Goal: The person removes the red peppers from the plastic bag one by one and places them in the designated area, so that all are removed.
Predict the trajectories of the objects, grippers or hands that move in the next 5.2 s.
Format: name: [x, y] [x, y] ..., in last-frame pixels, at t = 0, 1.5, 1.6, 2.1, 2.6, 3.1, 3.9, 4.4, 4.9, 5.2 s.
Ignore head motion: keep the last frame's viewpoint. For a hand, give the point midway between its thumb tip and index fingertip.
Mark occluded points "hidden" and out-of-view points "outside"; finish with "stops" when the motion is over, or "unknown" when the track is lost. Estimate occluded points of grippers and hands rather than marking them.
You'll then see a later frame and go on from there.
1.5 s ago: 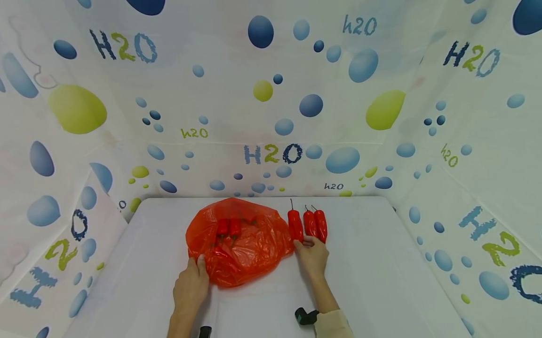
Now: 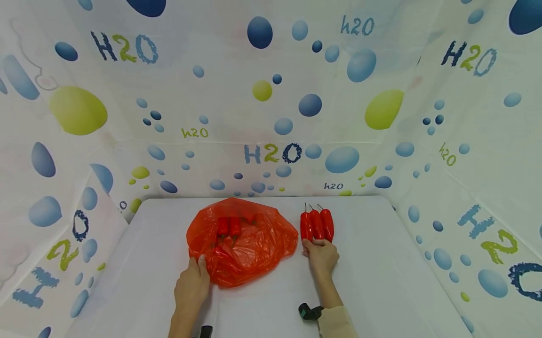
right hand: [301, 239] [305, 242] [305, 242] [301, 237] [278, 236] [256, 246] [237, 252] [230, 254] [223, 255] [222, 258]

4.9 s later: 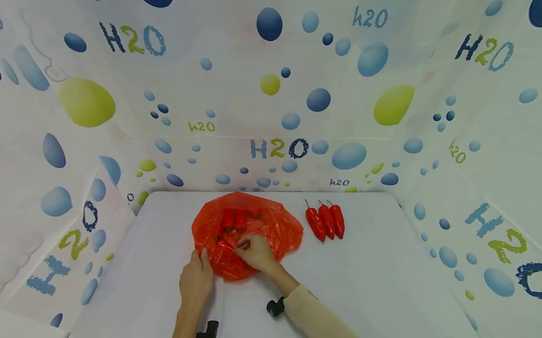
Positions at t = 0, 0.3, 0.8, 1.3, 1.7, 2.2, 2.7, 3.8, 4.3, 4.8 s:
red chili pepper: [228, 248] [228, 248] [228, 249] [229, 248] [232, 244] [239, 240] [245, 238] [260, 233] [266, 232] [274, 230]
right hand: [229, 249] [227, 252] [227, 253] [229, 252] [232, 247] [238, 241] [242, 235] [259, 229] [265, 228] [273, 226]

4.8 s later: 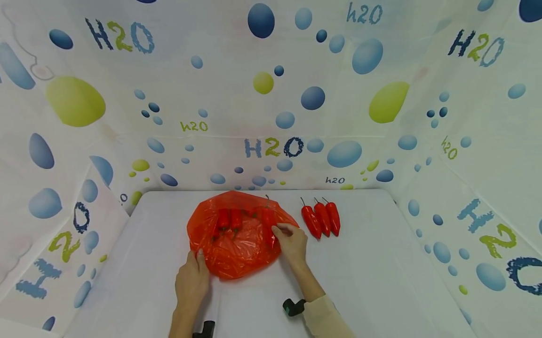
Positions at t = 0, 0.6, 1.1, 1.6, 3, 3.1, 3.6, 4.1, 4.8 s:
red chili pepper: [269, 228] [279, 225] [288, 224] [297, 221] [305, 225] stops
right hand: [268, 225] [279, 224] [286, 222] [295, 222] [304, 225] [305, 225] [307, 224] [310, 223] [300, 216]

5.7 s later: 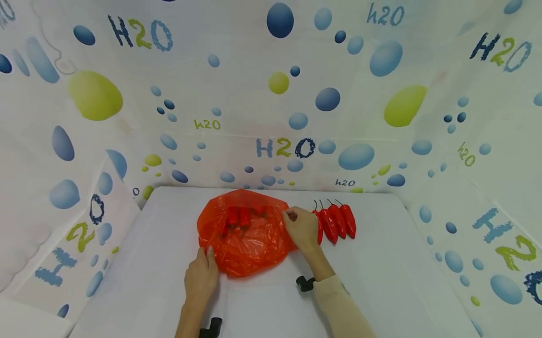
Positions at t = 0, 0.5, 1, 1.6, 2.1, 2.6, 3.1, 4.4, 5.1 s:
red chili pepper: [256, 207] [256, 207] [256, 207] [256, 207] [257, 207] [257, 208] [257, 208] [260, 211] [266, 216]
right hand: [277, 213] [262, 215] [259, 213] [254, 212] [255, 213] [255, 211] [256, 212] [257, 214] [266, 222]

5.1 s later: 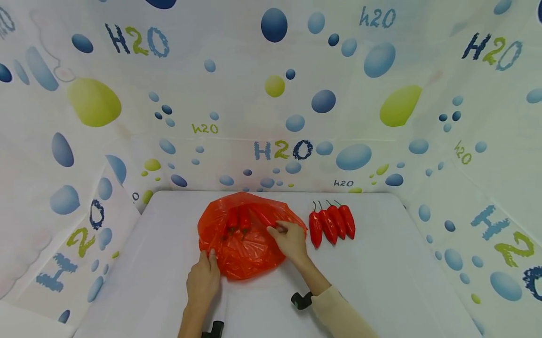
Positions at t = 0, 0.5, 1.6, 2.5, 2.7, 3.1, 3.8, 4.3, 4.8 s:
red chili pepper: [264, 218] [271, 222] [290, 230] [310, 229] [315, 230] [328, 234] [346, 241] [354, 246] [358, 248]
right hand: [265, 224] [272, 229] [290, 237] [312, 243] [316, 244] [327, 247] [345, 255] [351, 257] [356, 260]

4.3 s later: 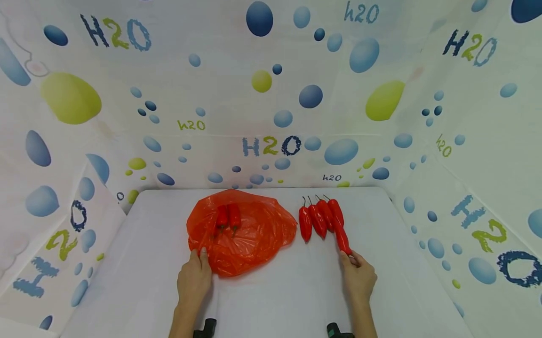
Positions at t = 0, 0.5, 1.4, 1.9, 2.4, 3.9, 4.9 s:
right hand: [340, 250] [344, 253] [346, 256] [347, 256] [344, 250] [310, 230] [281, 226]

